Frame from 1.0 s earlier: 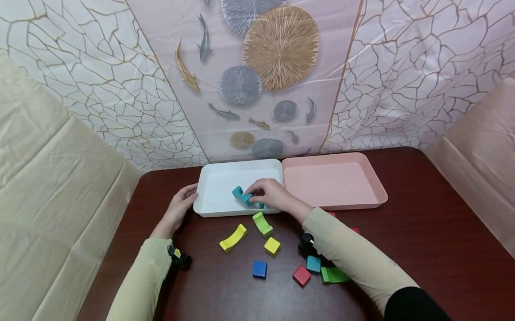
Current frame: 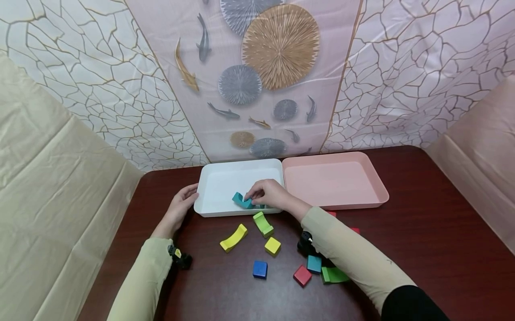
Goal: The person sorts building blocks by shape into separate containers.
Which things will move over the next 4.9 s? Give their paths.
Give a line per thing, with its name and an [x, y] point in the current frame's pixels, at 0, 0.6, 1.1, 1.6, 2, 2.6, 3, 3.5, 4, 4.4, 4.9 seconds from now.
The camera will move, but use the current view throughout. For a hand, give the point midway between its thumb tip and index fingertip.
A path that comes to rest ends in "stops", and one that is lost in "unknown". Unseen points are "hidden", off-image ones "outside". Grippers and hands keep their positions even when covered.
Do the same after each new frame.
right hand: [254, 200] [254, 200] [255, 197] [261, 194] [266, 195] [276, 202] [284, 205] [300, 206] [313, 211] [323, 221] [334, 236]

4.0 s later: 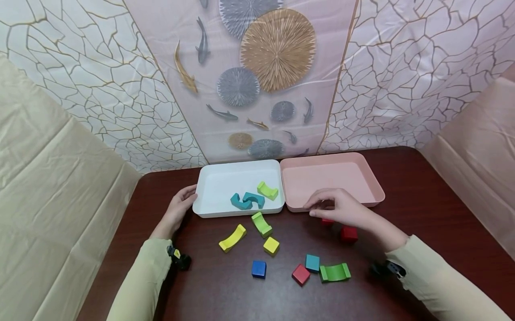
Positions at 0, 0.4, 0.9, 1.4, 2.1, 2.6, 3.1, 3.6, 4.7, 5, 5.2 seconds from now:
green arch block: [335, 273] [335, 273] [335, 273] [335, 273] [335, 273] [335, 273] [335, 273] [335, 271] [325, 256] [317, 246] [312, 237]
right hand: [311, 211] [321, 220] [331, 235] [336, 249] [340, 263] [340, 270] [341, 273] [340, 270] [331, 246] [324, 237] [318, 229]

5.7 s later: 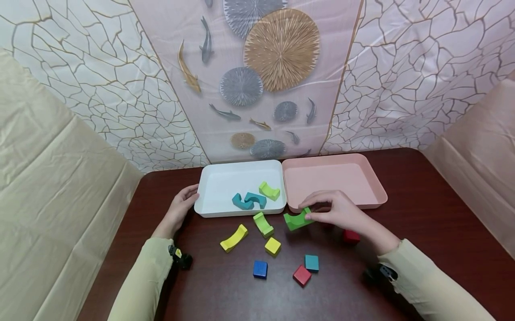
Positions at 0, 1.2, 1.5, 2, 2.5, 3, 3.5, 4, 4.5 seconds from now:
green arch block: [299, 219] [265, 190] [260, 188] [251, 186] [250, 186] [249, 189] stops
right hand: [306, 211] [274, 184] [269, 181] [260, 180] stops

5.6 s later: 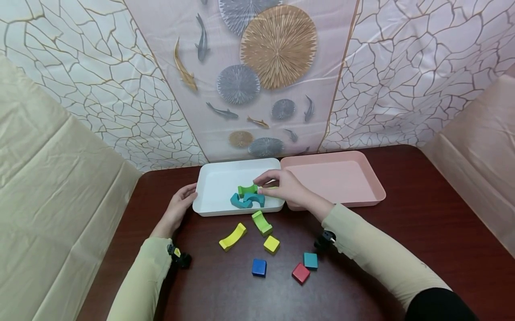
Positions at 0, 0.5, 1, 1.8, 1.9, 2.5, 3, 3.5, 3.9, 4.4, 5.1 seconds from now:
lime green arch block: [262, 223] [262, 223] [262, 223] [262, 223] [262, 223] [262, 223] [262, 223] [262, 224] [261, 223] [257, 214] [256, 197]
right hand: [261, 187] [265, 198] [267, 210] [272, 218] [272, 220] [272, 226] [272, 227] [272, 227] [270, 224] [269, 215] [267, 199]

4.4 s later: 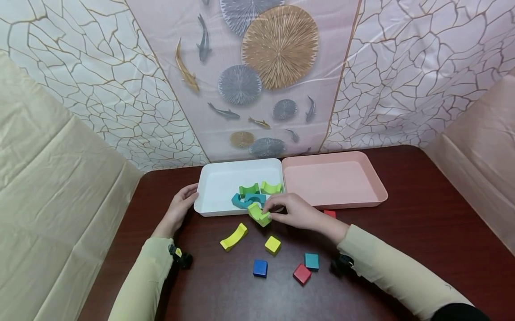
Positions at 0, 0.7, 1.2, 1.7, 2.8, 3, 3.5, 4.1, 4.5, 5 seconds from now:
lime green arch block: [258, 214] [257, 197] [259, 187] [262, 177] [270, 175] stops
right hand: [270, 215] [268, 199] [269, 188] [271, 176] [277, 172] [276, 172] [276, 176] [276, 174] [276, 174] [271, 175]

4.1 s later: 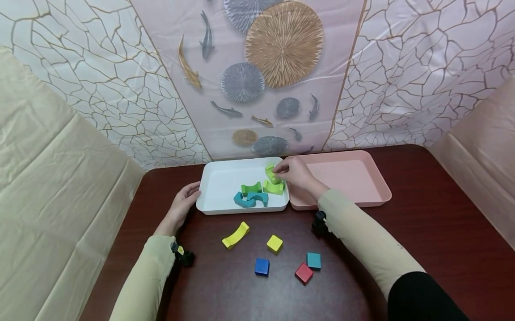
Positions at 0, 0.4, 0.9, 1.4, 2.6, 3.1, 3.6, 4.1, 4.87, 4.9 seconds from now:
right hand: [279, 173] [279, 173] [273, 174] [263, 183] [251, 216] [250, 221] [250, 224] stops

